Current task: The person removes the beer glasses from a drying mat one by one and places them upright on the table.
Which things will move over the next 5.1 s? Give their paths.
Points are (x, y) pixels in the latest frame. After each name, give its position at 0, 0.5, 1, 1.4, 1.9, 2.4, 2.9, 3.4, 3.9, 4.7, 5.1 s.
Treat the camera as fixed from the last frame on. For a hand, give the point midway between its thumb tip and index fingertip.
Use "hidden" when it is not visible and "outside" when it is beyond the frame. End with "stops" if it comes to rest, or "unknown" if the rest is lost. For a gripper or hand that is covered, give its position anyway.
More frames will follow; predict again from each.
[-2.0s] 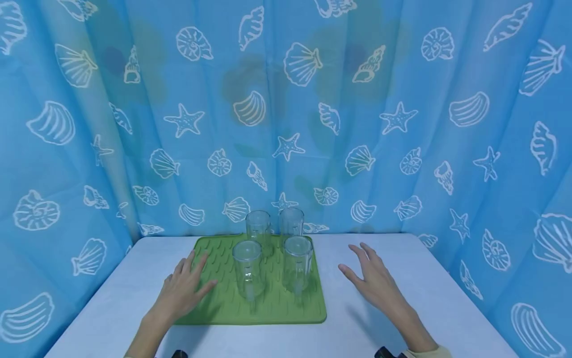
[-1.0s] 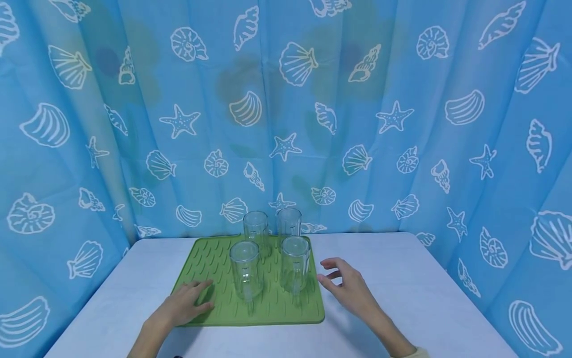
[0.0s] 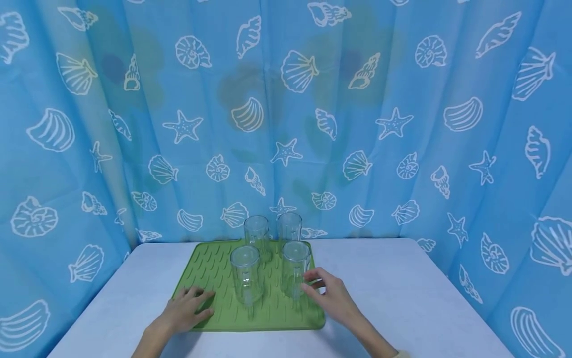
clear glass beer mug: (296, 270) (296, 270) (295, 269) (295, 269) (295, 269) (295, 268) (300, 258) (301, 254) (304, 249) (304, 245) (307, 243)
right hand: (305, 276) (301, 279) (300, 281) (299, 282) (298, 282) (299, 279) (304, 271) (306, 269) (310, 266) (315, 260) (318, 256)

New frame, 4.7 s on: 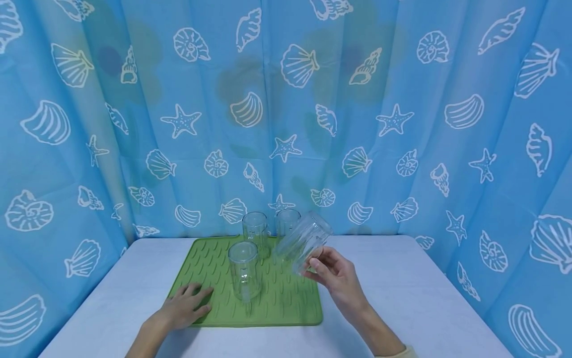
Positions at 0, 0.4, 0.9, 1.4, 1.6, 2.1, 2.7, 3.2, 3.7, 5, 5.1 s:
clear glass beer mug: (303, 242) (306, 240) (308, 238) (308, 237) (309, 236) (310, 236) (312, 233) (312, 233) (307, 235) (300, 233) (299, 236)
right hand: (314, 257) (317, 253) (320, 251) (322, 250) (322, 250) (324, 248) (324, 243) (325, 242) (322, 243) (336, 238) (336, 238)

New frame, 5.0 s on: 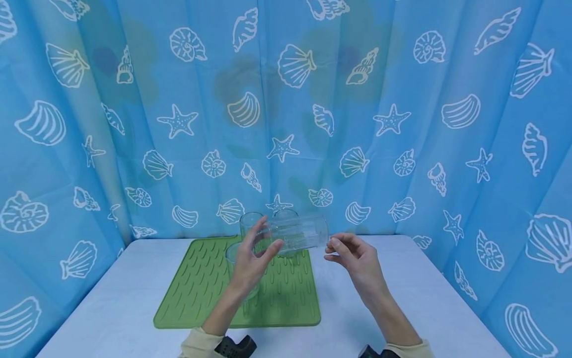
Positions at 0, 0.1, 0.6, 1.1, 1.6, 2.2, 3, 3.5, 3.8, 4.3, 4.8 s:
clear glass beer mug: (298, 234) (297, 236) (295, 251) (296, 261) (297, 266) (296, 262) (299, 255) (308, 245) (311, 243) (315, 240) (320, 238)
left hand: (279, 226) (280, 226) (282, 229) (288, 234) (291, 237) (291, 237) (268, 236) (231, 249) (221, 257) (225, 278) (230, 289)
right hand: (333, 238) (333, 238) (321, 248) (313, 263) (312, 268) (311, 268) (317, 262) (323, 254) (323, 252) (325, 250) (328, 249)

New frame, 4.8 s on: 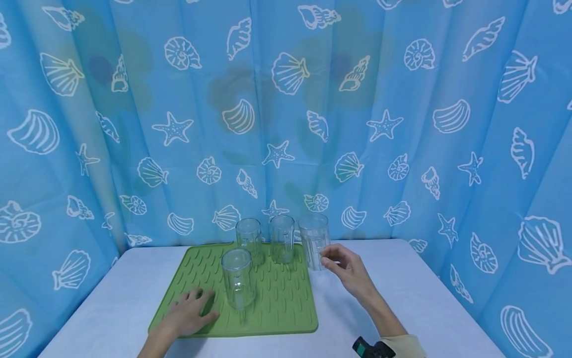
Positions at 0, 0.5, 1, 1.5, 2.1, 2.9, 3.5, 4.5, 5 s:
right hand: (324, 253) (324, 252) (324, 251) (325, 251) (324, 248) (327, 247) (324, 248) (290, 264) (269, 280)

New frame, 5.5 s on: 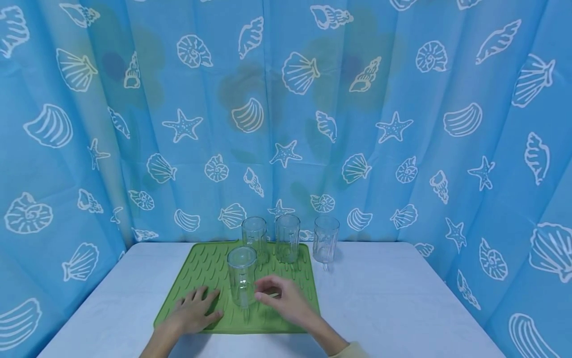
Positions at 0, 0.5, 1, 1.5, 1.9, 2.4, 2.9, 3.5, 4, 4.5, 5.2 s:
clear glass beer mug: (244, 277) (244, 277) (244, 277) (244, 277) (243, 278) (248, 277) (260, 270) (275, 259) (288, 250) (294, 245) (295, 240)
right hand: (260, 285) (251, 290) (249, 293) (249, 293) (251, 293) (255, 291) (266, 284) (281, 275) (291, 266) (298, 262) (302, 258)

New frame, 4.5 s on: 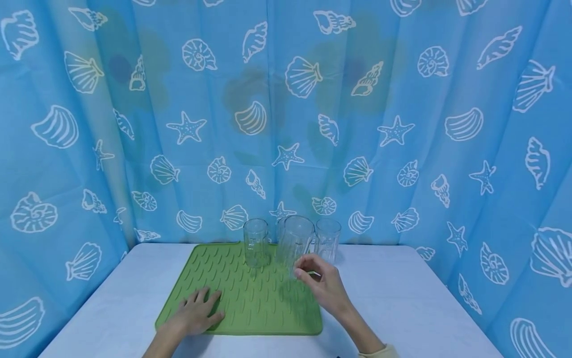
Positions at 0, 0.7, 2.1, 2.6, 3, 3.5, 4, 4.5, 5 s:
left hand: (231, 297) (231, 298) (233, 297) (254, 276) (270, 250) (280, 238) stops
right hand: (300, 264) (303, 260) (309, 255) (311, 255) (311, 254) (310, 255) (309, 255) (309, 254) (314, 251)

